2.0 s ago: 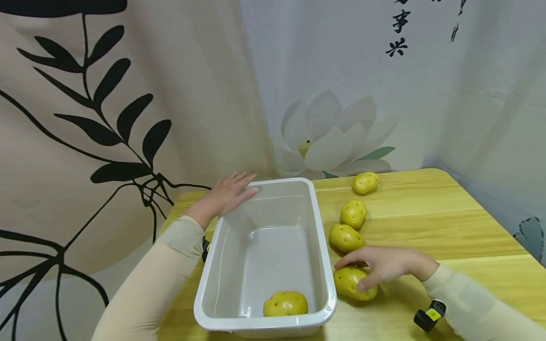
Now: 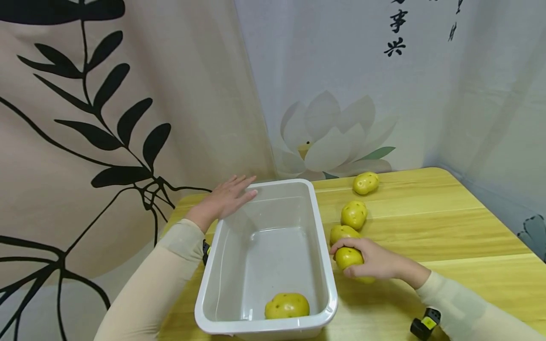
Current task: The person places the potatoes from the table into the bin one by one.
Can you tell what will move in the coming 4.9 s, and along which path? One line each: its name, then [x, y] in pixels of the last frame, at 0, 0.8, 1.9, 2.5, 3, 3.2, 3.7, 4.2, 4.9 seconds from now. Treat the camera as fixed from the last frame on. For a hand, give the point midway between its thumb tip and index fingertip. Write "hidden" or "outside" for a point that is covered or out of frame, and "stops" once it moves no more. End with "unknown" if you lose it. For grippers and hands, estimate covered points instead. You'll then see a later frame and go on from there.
large yellow potato: [353, 263] [358, 255] [360, 239] [351, 229] [333, 226] [324, 227] [298, 237] [275, 243] [269, 255]
right hand: [333, 263] [336, 252] [338, 240] [328, 232] [310, 231] [301, 233] [274, 247] [252, 256] [248, 274]

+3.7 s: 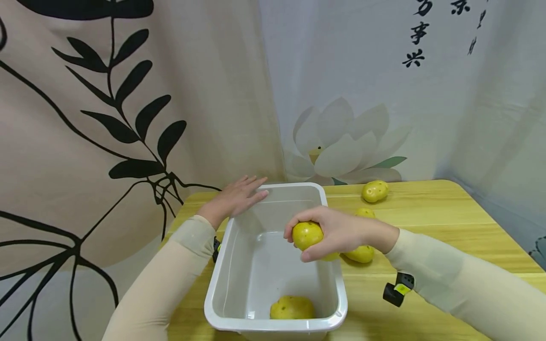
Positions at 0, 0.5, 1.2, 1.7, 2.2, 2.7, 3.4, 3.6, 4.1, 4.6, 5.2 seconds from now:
large yellow potato: [313, 240] [289, 244] [281, 256] [269, 259] [257, 267] [259, 270] [264, 275] [266, 276] [269, 279] [269, 298] [272, 278]
right hand: [289, 248] [267, 255] [261, 273] [249, 279] [236, 283] [239, 286] [243, 290] [246, 291] [250, 295] [245, 294] [242, 290]

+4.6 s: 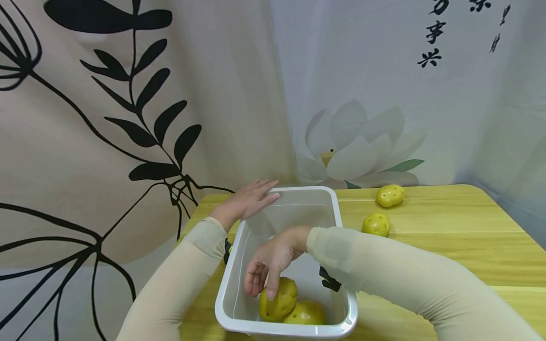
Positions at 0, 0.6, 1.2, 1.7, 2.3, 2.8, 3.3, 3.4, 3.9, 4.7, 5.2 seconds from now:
large yellow potato: [278, 299] [283, 278] stops
right hand: [255, 294] [252, 290] [249, 282] [252, 272] [276, 255] [323, 234] [363, 219] [369, 218] [373, 221] [357, 238] [353, 244]

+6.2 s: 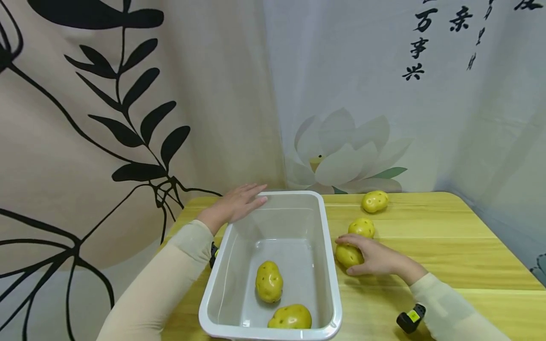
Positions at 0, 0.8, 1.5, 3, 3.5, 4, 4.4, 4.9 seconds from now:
large yellow potato: [351, 256] [348, 255] [346, 254] [346, 256] [344, 251] [349, 244] [350, 241] [355, 233]
right hand: [336, 255] [332, 255] [329, 256] [331, 256] [327, 247] [332, 242] [332, 237] [338, 230]

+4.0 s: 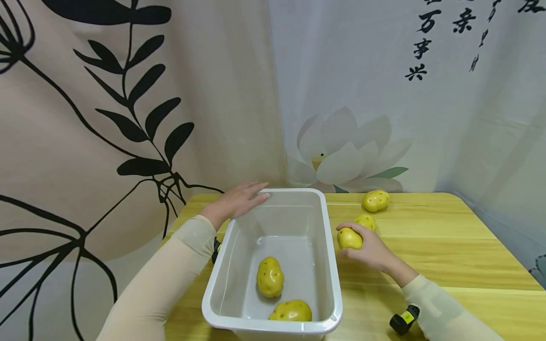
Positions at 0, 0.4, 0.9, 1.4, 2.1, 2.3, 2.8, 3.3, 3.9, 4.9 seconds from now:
large yellow potato: [351, 241] [353, 237] [358, 229] [358, 227] [342, 221] [339, 219] [319, 223] [303, 228] [286, 235] [276, 252]
right hand: [333, 239] [333, 235] [339, 227] [339, 225] [322, 222] [319, 221] [300, 227] [285, 235] [270, 245] [259, 268]

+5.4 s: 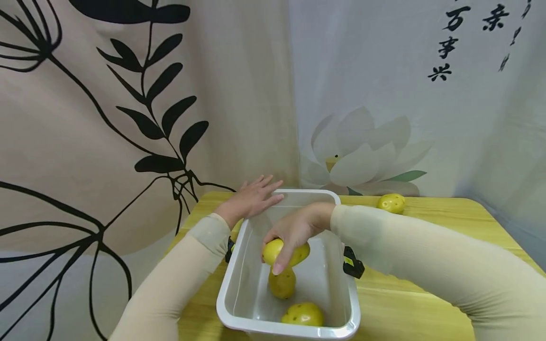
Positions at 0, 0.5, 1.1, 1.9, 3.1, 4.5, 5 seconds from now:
large yellow potato: [286, 252] [268, 270] [272, 258] [276, 253] [277, 302] stops
right hand: [265, 267] [249, 282] [252, 267] [256, 262] [253, 255] [256, 254] [286, 253]

